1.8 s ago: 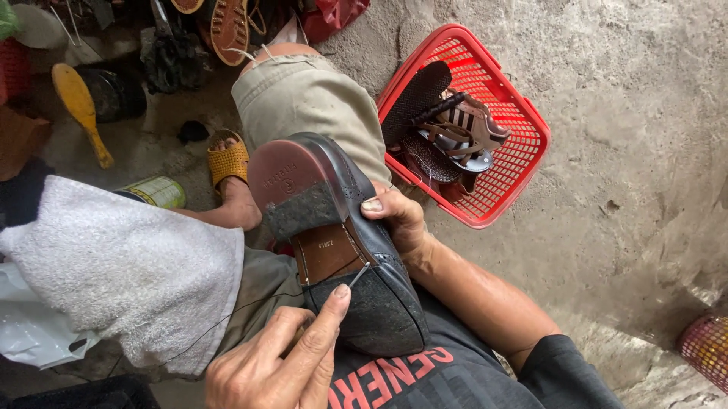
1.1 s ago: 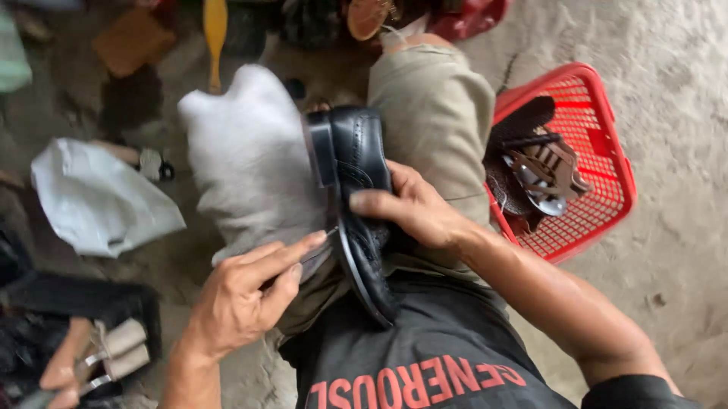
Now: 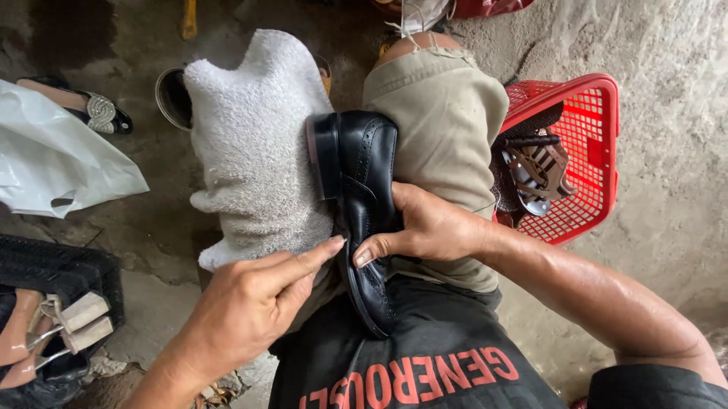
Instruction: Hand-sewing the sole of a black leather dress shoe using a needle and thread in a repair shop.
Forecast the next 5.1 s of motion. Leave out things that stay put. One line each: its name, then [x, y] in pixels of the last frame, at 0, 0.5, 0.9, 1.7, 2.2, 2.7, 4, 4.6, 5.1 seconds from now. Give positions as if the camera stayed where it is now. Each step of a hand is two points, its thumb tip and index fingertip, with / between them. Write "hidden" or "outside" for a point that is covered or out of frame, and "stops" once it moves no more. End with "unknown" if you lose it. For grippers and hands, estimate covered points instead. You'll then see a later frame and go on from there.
black leather dress shoe: [359, 216] [355, 216] [356, 224] [358, 274] [353, 262] [352, 262] [357, 262] [352, 268] [364, 281]
black sewing thread: hidden hidden hidden hidden [458, 306] [466, 271] [474, 319] hidden hidden
left hand: [315, 274]/[338, 240] [316, 267]/[340, 237] [320, 263]/[338, 233] [299, 293]/[312, 265] [299, 292]/[313, 266] [298, 293]/[313, 266] [303, 290]/[317, 264] [302, 293]/[317, 266] [306, 297]/[322, 262]
right hand: [360, 259]/[354, 233] [357, 258]/[353, 231] [356, 263]/[349, 233] [406, 233]/[395, 199] [438, 259]/[433, 248] [475, 229]/[475, 217] [472, 280]/[466, 266] [385, 224]/[361, 211] [374, 260]/[367, 265]

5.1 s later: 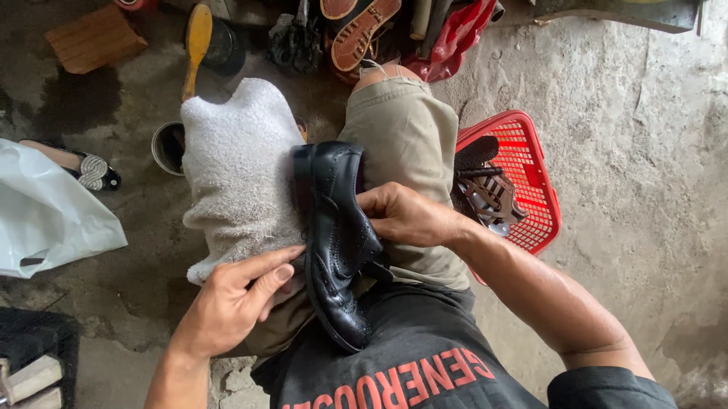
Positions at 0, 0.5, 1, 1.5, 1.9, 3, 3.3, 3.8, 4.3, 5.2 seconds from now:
black leather dress shoe: [337, 241] [339, 241] [338, 239] [339, 242] [336, 238] [326, 244] [322, 241] [333, 233] [325, 238] [329, 225]
stitching awl with hooked needle: hidden [303, 236] [295, 244] [288, 252] [283, 258] [231, 286] [228, 290] [241, 288] [208, 343] [259, 273]
black sewing thread: hidden hidden hidden hidden hidden [271, 259] [272, 253] [287, 255] [263, 275] [285, 241]
left hand: [286, 276]/[301, 250] [296, 259]/[308, 238] [302, 248]/[319, 235] [305, 258]/[309, 247] [310, 270]/[278, 264] [207, 257]/[261, 284] [262, 270]/[266, 262] [275, 272]/[268, 296] [234, 316]/[240, 330] [285, 251]/[284, 260]
right hand: [345, 231]/[340, 240] [342, 239]/[335, 238] [344, 237]/[336, 229] [389, 226]/[367, 235] [377, 224]/[357, 237] [380, 189]/[370, 166] [306, 227]/[315, 214] [302, 212]/[322, 204] [319, 213]/[332, 212] [381, 171]/[350, 148]

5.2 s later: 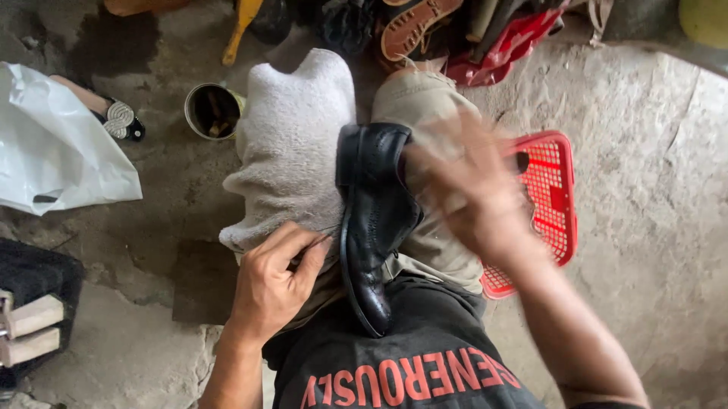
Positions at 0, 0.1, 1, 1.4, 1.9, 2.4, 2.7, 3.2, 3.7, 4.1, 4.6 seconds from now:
black leather dress shoe: [373, 223] [367, 227] [399, 233] [388, 237] [374, 233] [375, 217] [375, 217] [375, 217] [375, 217] [375, 217] [413, 232]
stitching awl with hooked needle: [298, 259] [298, 259] [384, 241] [343, 262] [59, 369] [211, 295] [302, 255] [315, 251] [337, 231] [330, 268] [429, 315]
black sewing thread: [328, 232] [321, 234] [252, 262] [335, 247] [315, 244] [295, 240] [331, 221] [447, 200] [451, 197] hidden hidden
left hand: [327, 242]/[323, 250] [325, 240]/[317, 256] [378, 231]/[384, 216] [339, 271]/[337, 285] [31, 330]/[41, 357] [236, 264]/[238, 261] [324, 237]/[325, 234] [327, 237]/[342, 223] [334, 223]/[352, 208] [344, 249]/[352, 232] [450, 295]/[462, 272]
right hand: [431, 177]/[409, 149] [352, 224]/[331, 194] [428, 226]/[398, 214] [408, 233]/[376, 224] [389, 223]/[357, 213] [435, 224]/[441, 218] [540, 184]/[517, 201] [540, 125]/[542, 145] [521, 130]/[534, 148] [441, 202]/[418, 160] [464, 195]/[446, 192]

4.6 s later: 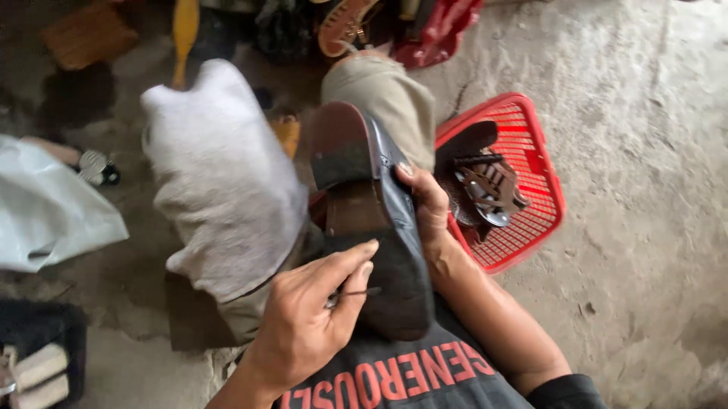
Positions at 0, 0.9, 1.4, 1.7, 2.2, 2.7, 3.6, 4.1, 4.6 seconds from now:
black leather dress shoe: [371, 220] [374, 224] [373, 223] [368, 218] [334, 225] [328, 221] [326, 212] stops
stitching awl with hooked needle: [346, 295] [422, 246] [410, 245] [391, 245] [293, 251] [297, 240] hidden hidden hidden
left hand: [367, 272]/[375, 246] [396, 283]/[413, 251] [379, 280]/[400, 251] [360, 278]/[382, 247] [266, 284]/[284, 249] [275, 279]/[291, 239] [269, 259]/[293, 220] [280, 246]/[298, 222] [288, 248]/[298, 212]
right hand: [401, 171]/[384, 171] [418, 170]/[396, 162] [414, 170]/[398, 163] [412, 165]/[395, 161] [322, 221]/[317, 190] [317, 244]/[309, 225] [314, 228]/[314, 213] stops

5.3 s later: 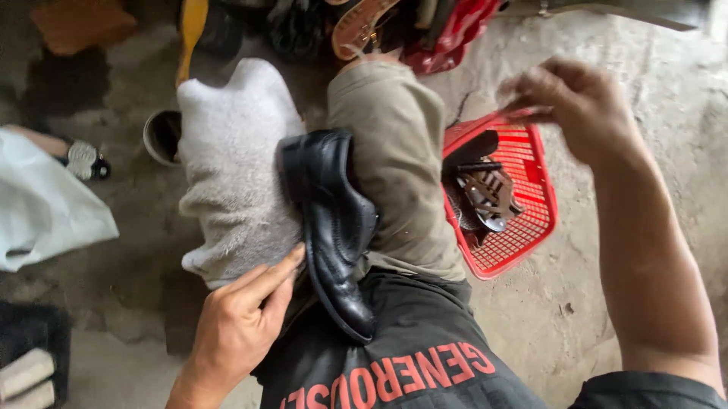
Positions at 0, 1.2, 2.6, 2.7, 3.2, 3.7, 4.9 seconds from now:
left hand: [291, 277]/[302, 247] [296, 286]/[299, 250] [281, 279]/[299, 254] [280, 275]/[301, 254] [288, 269]/[298, 246] [299, 261]/[307, 238] [307, 280]/[257, 285]
right hand: [525, 78]/[516, 87] [355, 165]/[345, 153] [341, 243]/[340, 243] [338, 242]/[336, 244] [331, 238]/[325, 239] [336, 236]/[332, 237] [374, 229]/[352, 235]

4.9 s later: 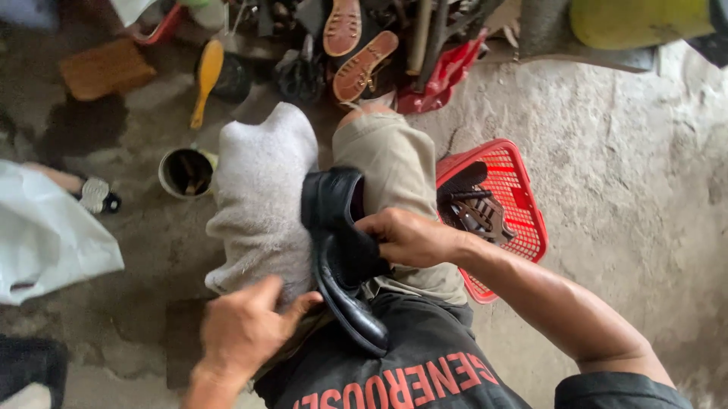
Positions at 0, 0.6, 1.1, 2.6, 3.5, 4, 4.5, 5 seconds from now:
black leather dress shoe: [344, 257] [342, 256] [346, 256] [340, 255] [351, 240] [351, 240] [347, 248] [357, 246]
stitching awl with hooked needle: hidden [268, 303] [264, 312] [247, 377] [229, 326] [284, 296] [298, 301] [304, 289]
black sewing thread: hidden [292, 285] [284, 282] [277, 295] [280, 282] [233, 293] stops
left hand: [318, 304]/[269, 310] [247, 298]/[280, 332] [236, 295]/[287, 327] [272, 347]/[265, 382] [238, 298]/[238, 292] [315, 284]/[320, 290] [319, 279]/[314, 305] [323, 270]/[325, 272]
right hand: [380, 253]/[360, 259] [378, 225]/[364, 210] [295, 285]/[306, 273] [324, 283]/[305, 256] [436, 159]/[451, 183] [459, 138]/[463, 118] [332, 260]/[312, 251] [370, 261]/[340, 252]

